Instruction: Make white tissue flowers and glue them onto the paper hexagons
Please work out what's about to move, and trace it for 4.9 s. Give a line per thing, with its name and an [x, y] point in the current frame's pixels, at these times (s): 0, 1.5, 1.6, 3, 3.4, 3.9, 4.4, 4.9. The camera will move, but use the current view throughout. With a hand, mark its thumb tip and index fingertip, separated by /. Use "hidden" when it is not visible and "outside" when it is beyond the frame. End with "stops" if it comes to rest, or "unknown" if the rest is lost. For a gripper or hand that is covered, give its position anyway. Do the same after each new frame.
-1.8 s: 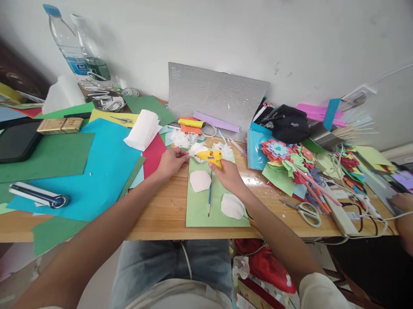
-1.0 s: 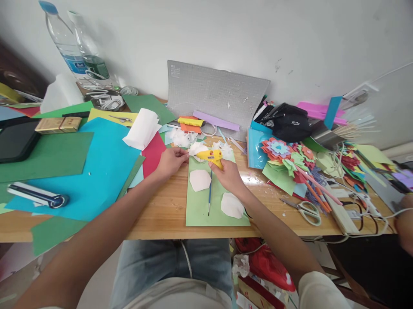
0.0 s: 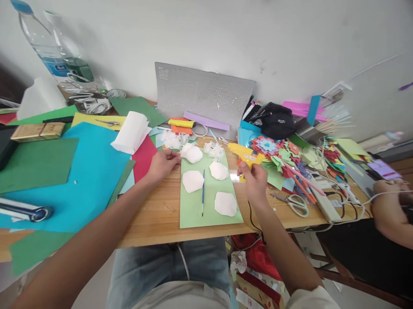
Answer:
yellow hot glue gun: [248, 157] [260, 180] stops
thin blue paintbrush: [203, 192] [203, 192] [204, 190] [204, 156] [204, 157] [204, 156] [204, 158] [212, 181]
small white tissue petal: [182, 155] [193, 157] [191, 156] [187, 155] stops
left hand: [185, 158]/[180, 160] [188, 165]/[187, 167] [188, 164]/[187, 166] [183, 159]/[183, 162] [184, 161]/[184, 161] [180, 163]/[181, 163] [179, 169]/[181, 173] [165, 148]/[164, 148]
right hand: [242, 164]/[241, 173] [206, 199]/[206, 201] [208, 201]/[207, 202] [204, 159]/[201, 159] [204, 160]/[201, 160] [206, 159]/[203, 160] [206, 160]/[204, 161] [214, 187]/[208, 188]

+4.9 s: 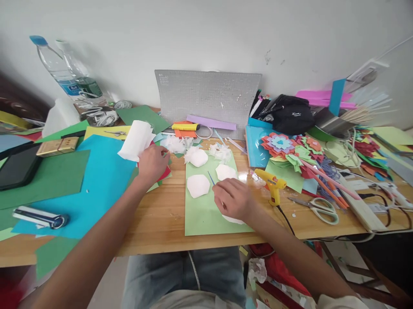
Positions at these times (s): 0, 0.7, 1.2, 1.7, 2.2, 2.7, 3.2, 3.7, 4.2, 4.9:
thin blue paintbrush: [216, 187] [213, 199] [212, 200] [212, 200] [212, 200] [212, 200] [212, 200] [219, 188] [206, 160] [205, 159]
small white tissue petal: hidden hidden [214, 147] [214, 149] [205, 161] [201, 147] [195, 165] [189, 160] stops
left hand: [168, 154]/[168, 154] [162, 148]/[162, 151] [211, 148]/[213, 147] [213, 149]/[212, 150] [207, 161]/[206, 165] [205, 148]/[200, 151] [194, 166]/[193, 169] [190, 162]/[189, 164] [189, 161]/[189, 164] [187, 167]/[187, 169]
right hand: [219, 192]/[212, 194] [218, 206]/[213, 208] [218, 204]/[214, 206] [231, 176]/[226, 173] [206, 162]/[207, 163] [201, 144]/[201, 149] [217, 183]/[212, 185] [220, 189]/[215, 191] [205, 162]/[203, 163] [203, 161]/[200, 161]

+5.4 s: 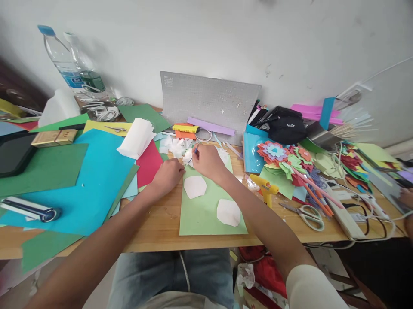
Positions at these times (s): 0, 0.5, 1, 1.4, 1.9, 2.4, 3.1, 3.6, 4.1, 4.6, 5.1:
thin blue paintbrush: [193, 154] [189, 149] [200, 152] [201, 156] [200, 156] [201, 157] [214, 161] [214, 163] [213, 161] [215, 165] [216, 164]
right hand: [197, 155]/[192, 157] [192, 153]/[189, 155] [199, 155]/[197, 155] [201, 157]/[199, 157] [198, 160]/[196, 160] [201, 159]/[199, 159] [211, 163]/[209, 164] [210, 164]/[209, 165] [212, 165]/[209, 165] stops

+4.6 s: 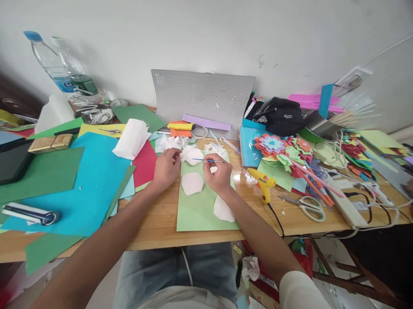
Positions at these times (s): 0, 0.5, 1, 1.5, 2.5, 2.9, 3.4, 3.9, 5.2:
thin blue paintbrush: [209, 160] [210, 160] [211, 159] [210, 160] [200, 164] [200, 164] [207, 183] [206, 200] [206, 202]
left hand: [178, 157]/[181, 153] [183, 158]/[183, 149] [185, 160]/[183, 150] [182, 159]/[183, 149] [176, 158]/[181, 149] [176, 157]/[181, 149] [174, 154]/[178, 146] [155, 152]/[156, 153] [194, 165]/[190, 165]
right hand: [206, 162]/[204, 162] [207, 162]/[205, 162] [207, 162]/[205, 162] [207, 162]/[205, 162] [199, 165]/[195, 164] [198, 166]/[195, 165] [208, 185]/[202, 183] [208, 201]/[203, 199] [194, 164]/[194, 162]

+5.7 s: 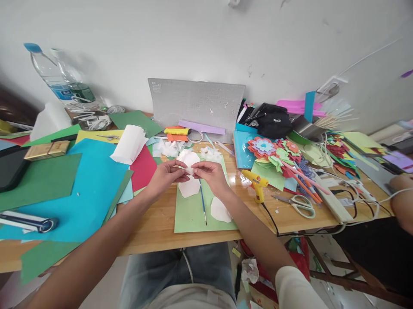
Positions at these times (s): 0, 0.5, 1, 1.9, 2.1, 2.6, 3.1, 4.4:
small white tissue petal: [190, 171] [191, 172] [189, 172] [190, 172] [189, 172] [192, 172] [189, 173] [175, 159]
left hand: [189, 169]/[187, 168] [187, 169]/[188, 171] [190, 172]/[185, 169] [190, 171]/[188, 166] [189, 170]/[187, 165] [192, 170]/[188, 172] [188, 166]/[188, 178] [175, 160]/[175, 162]
right hand: [193, 169]/[192, 168] [195, 168]/[193, 168] [192, 171]/[191, 169] [194, 174]/[188, 175] [194, 172]/[192, 171] [196, 168]/[195, 171] [194, 176]/[190, 179] [250, 185]/[253, 191]

